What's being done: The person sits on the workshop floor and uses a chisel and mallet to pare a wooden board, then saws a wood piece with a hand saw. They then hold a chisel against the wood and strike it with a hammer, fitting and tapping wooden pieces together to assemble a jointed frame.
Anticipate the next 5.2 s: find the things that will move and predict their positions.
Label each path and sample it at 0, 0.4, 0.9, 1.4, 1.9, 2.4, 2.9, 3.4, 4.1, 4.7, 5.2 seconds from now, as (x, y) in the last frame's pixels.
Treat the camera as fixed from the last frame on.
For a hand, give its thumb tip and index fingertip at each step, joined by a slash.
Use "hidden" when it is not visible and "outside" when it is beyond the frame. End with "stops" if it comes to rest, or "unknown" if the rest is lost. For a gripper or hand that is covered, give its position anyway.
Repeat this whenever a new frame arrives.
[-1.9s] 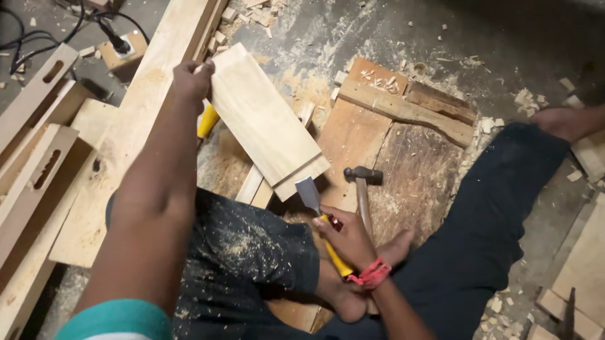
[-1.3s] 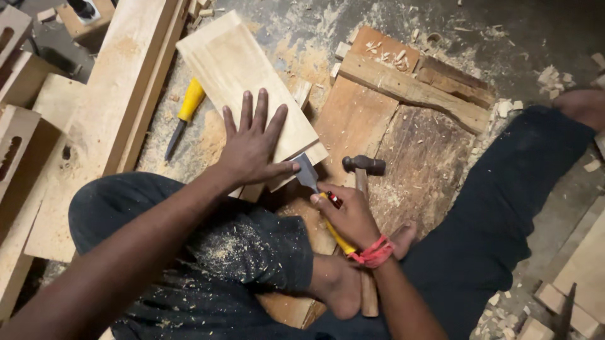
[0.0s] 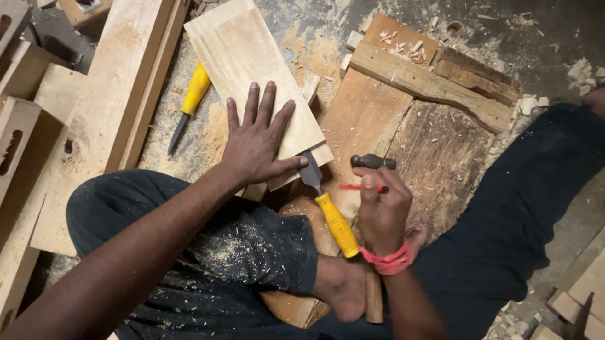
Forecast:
pale wooden board with stepped ends: (257, 92) (253, 95) (255, 94) (256, 93) (248, 122) (245, 118) (221, 118) (223, 126) (228, 142) (348, 104) (461, 108)
wide chisel with yellow handle: (328, 208) (326, 210) (328, 209) (366, 214) (333, 198) (325, 168) (390, 198) (480, 330) stops
ball-peen hammer with wooden handle: (372, 222) (372, 222) (372, 222) (372, 222) (372, 222) (372, 222) (372, 222) (372, 222) (372, 222) outside hidden
red pencil: (363, 188) (332, 174) (347, 185) (347, 179) (347, 174) (373, 186) (405, 202) (479, 335) hidden hidden hidden
left hand: (306, 164)/(288, 104) (308, 166)/(291, 103) (306, 162)/(288, 101) (304, 145)/(287, 94) (292, 135)/(267, 94) (296, 118)/(268, 76) (267, 110)/(240, 76) unknown
right hand: (364, 173)/(356, 172) (331, 172)/(325, 158) (336, 182)/(335, 185) (367, 194)/(356, 200) (333, 179)/(350, 175) (327, 166)/(343, 159) (388, 206)/(393, 200) (482, 335)/(491, 336) (401, 262)/(409, 253) outside outside

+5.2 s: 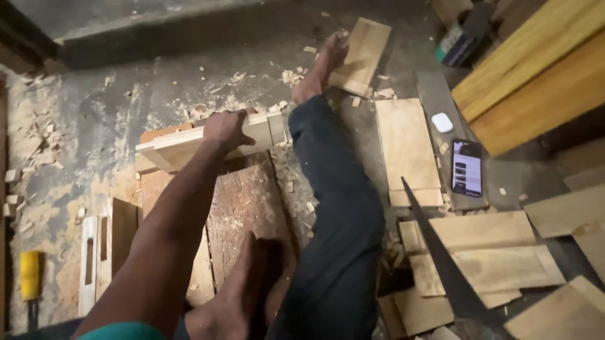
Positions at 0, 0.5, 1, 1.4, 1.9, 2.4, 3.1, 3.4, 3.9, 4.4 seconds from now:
pale wooden board with stepped ends: (208, 144) (206, 142) (202, 143) (202, 143) (202, 144) (202, 143) (200, 146) stops
hand saw with wooden handle: (456, 288) (456, 288) (547, 231) (303, 166) (300, 191) (303, 213) (299, 204) (279, 156) (265, 117) (264, 118)
left hand: (256, 144)/(246, 116) (265, 127)/(241, 120) (263, 114)/(239, 119) (263, 113)/(239, 117) (263, 112)/(237, 117) (262, 114)/(235, 120) (254, 145)/(236, 129) (251, 144)/(233, 132) (250, 144)/(234, 128) (248, 142)/(236, 127)
right hand: (338, 44)/(350, 52) (339, 38)/(345, 52) (314, 63)/(330, 55) (281, 107)/(335, 69) (294, 92)/(337, 66) (327, 74)/(334, 70) (297, 103)/(336, 72) (287, 115)/(332, 76) (260, 121)/(263, 125) (257, 129)/(265, 134)

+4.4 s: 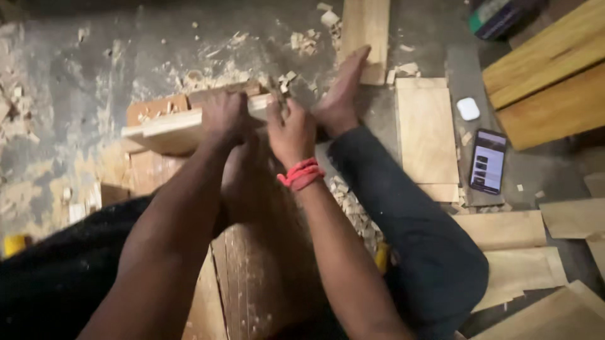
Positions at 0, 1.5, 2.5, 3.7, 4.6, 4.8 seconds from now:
pale wooden board with stepped ends: (200, 127) (201, 128) (202, 130) (224, 119) (168, 121) (181, 143)
hand saw with wooden handle: (276, 93) (296, 216) (285, 197) (416, 180) (380, 164) (366, 163)
left hand: (259, 122)/(246, 103) (260, 128)/(239, 107) (262, 130)/(235, 114) (245, 108)/(237, 90) (126, 91)/(119, 113) (122, 122)/(120, 146)
right hand: (275, 113)/(282, 118) (363, 72)/(355, 62) (304, 256)/(309, 263) (427, 286)/(414, 285) (392, 274)/(382, 281) (379, 268)/(370, 260)

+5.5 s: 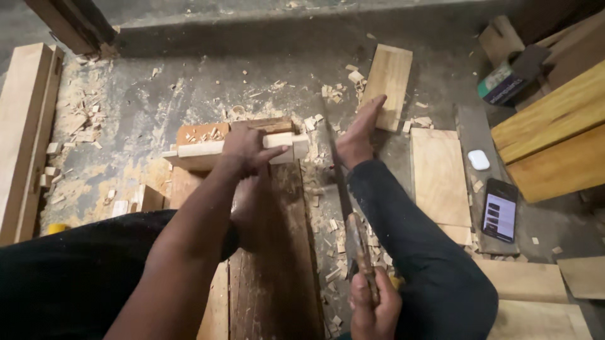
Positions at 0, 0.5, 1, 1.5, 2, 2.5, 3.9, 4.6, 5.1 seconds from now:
hand saw with wooden handle: (346, 206) (312, 196) (305, 186) (297, 143) (296, 129) (300, 154) (296, 151) (291, 185) (282, 131)
left hand: (282, 143)/(256, 147) (291, 129)/(260, 130) (295, 131)/(262, 131) (294, 131)/(260, 131) (286, 152)/(262, 135) (279, 155)/(262, 133) (276, 155)/(261, 138) (273, 157)/(254, 141) (265, 156)/(250, 142)
right hand: (358, 277)/(356, 281) (317, 253)/(323, 268) (310, 245)/(313, 255) (309, 163)/(322, 170) (327, 132)/(375, 96) (333, 130)/(378, 96) (332, 127)/(371, 93) (342, 130)/(379, 95) (363, 113)/(377, 102)

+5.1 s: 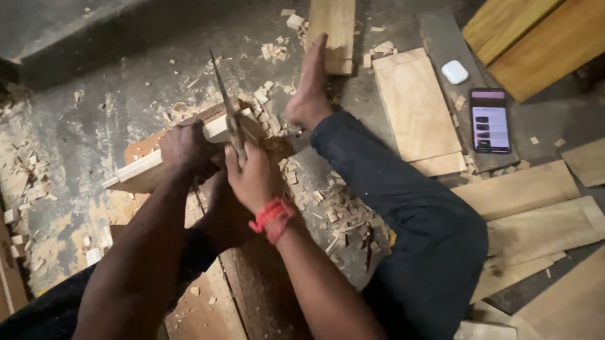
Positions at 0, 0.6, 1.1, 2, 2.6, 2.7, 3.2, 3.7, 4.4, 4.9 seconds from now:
pale wooden board with stepped ends: (180, 154) (181, 153) (183, 152) (183, 147) (185, 148) (184, 149) (182, 148) (180, 149) (185, 148) (182, 174)
hand saw with wooden handle: (230, 113) (237, 127) (253, 164) (217, 162) (260, 184) (271, 194) (391, 122) (367, 106) stops
left hand: (225, 146)/(202, 135) (226, 147)/(200, 137) (228, 147)/(200, 139) (225, 142)/(198, 132) (227, 146)/(198, 130) (228, 146)/(198, 133) (222, 146)/(198, 122) (210, 154)/(187, 136) (211, 151)/(193, 130) (180, 156)/(169, 154)
right hand: (308, 61)/(323, 41) (239, 174)/(247, 184) (253, 215)/(259, 219) (228, 257)/(243, 257) (269, 261)/(278, 271) (281, 275)/(297, 266) (391, 164)/(401, 168) (304, 112)/(301, 106) (370, 189)/(370, 188) (407, 316)/(404, 297)

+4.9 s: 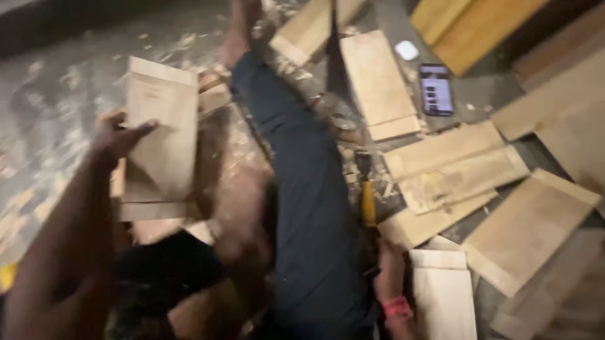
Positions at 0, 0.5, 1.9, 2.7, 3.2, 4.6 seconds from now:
pale wooden board with stepped ends: (161, 140) (179, 180) stops
wide chisel with yellow handle: (367, 192) hidden (125, 100) (115, 109) (127, 107) (158, 112)
left hand: (159, 121)/(146, 121) (204, 165)/(143, 157) (93, 88)/(80, 82) (109, 95)/(102, 85) (122, 101)/(117, 95) (138, 103)/(127, 103)
right hand: (378, 260)/(374, 245) (377, 198)/(381, 189) (188, 21)/outside unknown

